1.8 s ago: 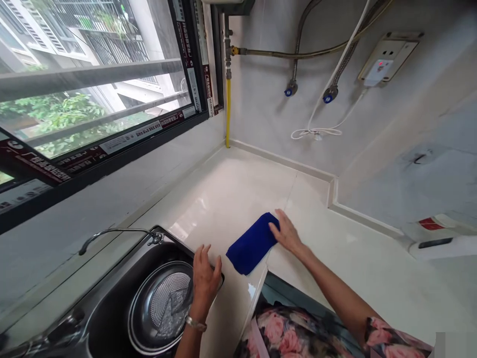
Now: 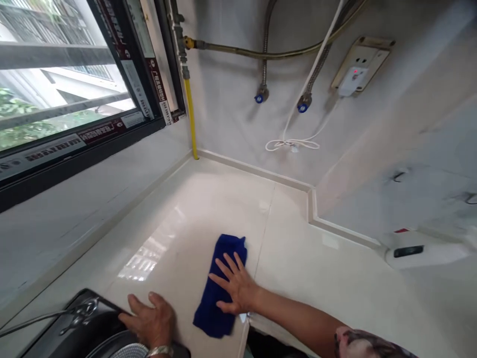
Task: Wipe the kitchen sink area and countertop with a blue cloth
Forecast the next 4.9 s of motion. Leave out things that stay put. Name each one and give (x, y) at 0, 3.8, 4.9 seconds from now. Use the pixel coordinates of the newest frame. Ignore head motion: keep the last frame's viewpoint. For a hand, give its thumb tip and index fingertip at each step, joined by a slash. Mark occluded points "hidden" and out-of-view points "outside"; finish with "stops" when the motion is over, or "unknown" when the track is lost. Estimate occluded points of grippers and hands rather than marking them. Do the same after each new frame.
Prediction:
blue cloth: (221, 285) (156, 251) (104, 280)
left hand: (156, 291)/(131, 296) (150, 309)/(131, 313) (154, 309)/(138, 310)
right hand: (219, 309)/(210, 277) (157, 262)/(137, 257) (106, 291)/(76, 291)

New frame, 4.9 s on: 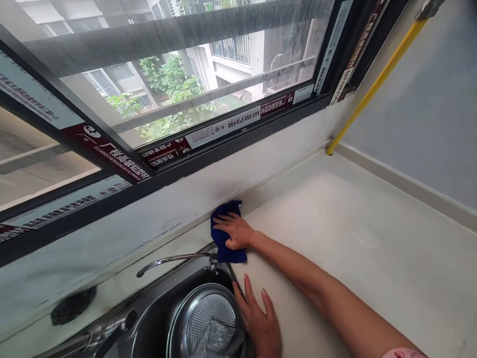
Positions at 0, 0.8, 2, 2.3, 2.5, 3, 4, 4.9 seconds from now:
blue cloth: (228, 232) (251, 211) (227, 225) (262, 211) (281, 222) (305, 255) (259, 228) (217, 232)
left hand: (260, 292)/(245, 277) (260, 294)/(246, 279) (261, 297)/(247, 280) (261, 294)/(248, 277) (260, 292)/(247, 275) (247, 310)/(238, 288) outside/(186, 350) (202, 245)/(201, 231)
right hand: (228, 242)/(213, 228) (252, 216)/(238, 205) (228, 230)/(215, 224) (260, 216)/(249, 203) (279, 230)/(270, 213) (293, 259)/(298, 239) (242, 233)/(238, 226) (279, 256)/(269, 239)

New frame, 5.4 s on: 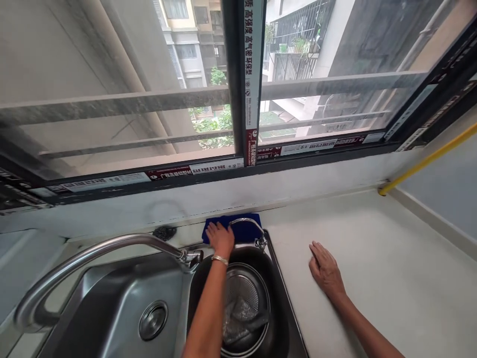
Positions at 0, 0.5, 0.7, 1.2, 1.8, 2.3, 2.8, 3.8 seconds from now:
blue cloth: (233, 229) (218, 233) (206, 234) (208, 235) (247, 231) (224, 234) (212, 236) (232, 233)
left hand: (227, 228)/(218, 223) (232, 225)/(209, 221) (218, 224)/(195, 225) (218, 222)/(202, 226) (255, 225)/(244, 223) (231, 228)/(223, 224) (221, 229)/(214, 227) (240, 230)/(235, 224)

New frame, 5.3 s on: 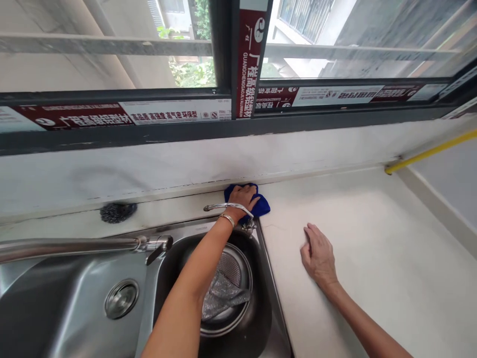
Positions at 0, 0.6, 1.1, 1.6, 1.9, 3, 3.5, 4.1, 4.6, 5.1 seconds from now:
blue cloth: (247, 201) (265, 203) (202, 209) (178, 214) (215, 206) hidden hidden outside outside outside
left hand: (259, 197)/(256, 192) (274, 198)/(274, 190) (208, 201)/(207, 195) (183, 202)/(176, 203) (218, 197)/(215, 194) unknown
right hand: (308, 244)/(306, 227) (309, 243)/(306, 227) (307, 243)/(305, 227) (306, 243)/(305, 228) (307, 244)/(306, 228) (298, 278)/(293, 261) outside outside outside outside

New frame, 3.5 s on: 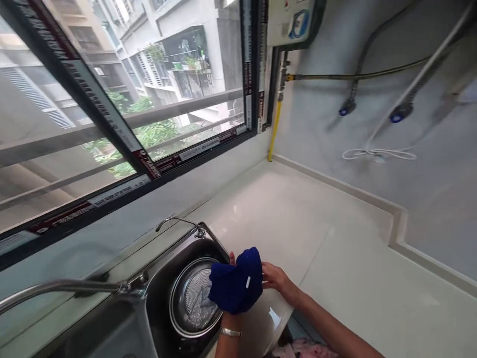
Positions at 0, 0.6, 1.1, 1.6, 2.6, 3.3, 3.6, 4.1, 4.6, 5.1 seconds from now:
blue cloth: hidden (264, 275) (274, 280) (273, 279) (274, 269) (271, 256) (273, 256) (273, 257) (272, 256) (278, 282)
right hand: (263, 266)/(251, 266) (295, 267)/(290, 274) (302, 271)/(298, 277) (302, 260)/(296, 262) (305, 273)/(296, 269) (295, 259)/(291, 247) (296, 250)/(290, 249) (293, 251)/(291, 250) (304, 264)/(301, 264) (323, 308)/(328, 313)

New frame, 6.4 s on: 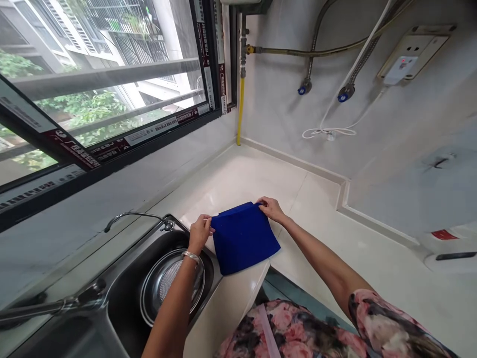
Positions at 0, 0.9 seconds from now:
blue cloth: (244, 238) (237, 226)
left hand: (211, 218)/(211, 218) (225, 246)/(222, 234)
right hand: (260, 206)/(256, 205) (246, 223)/(239, 214)

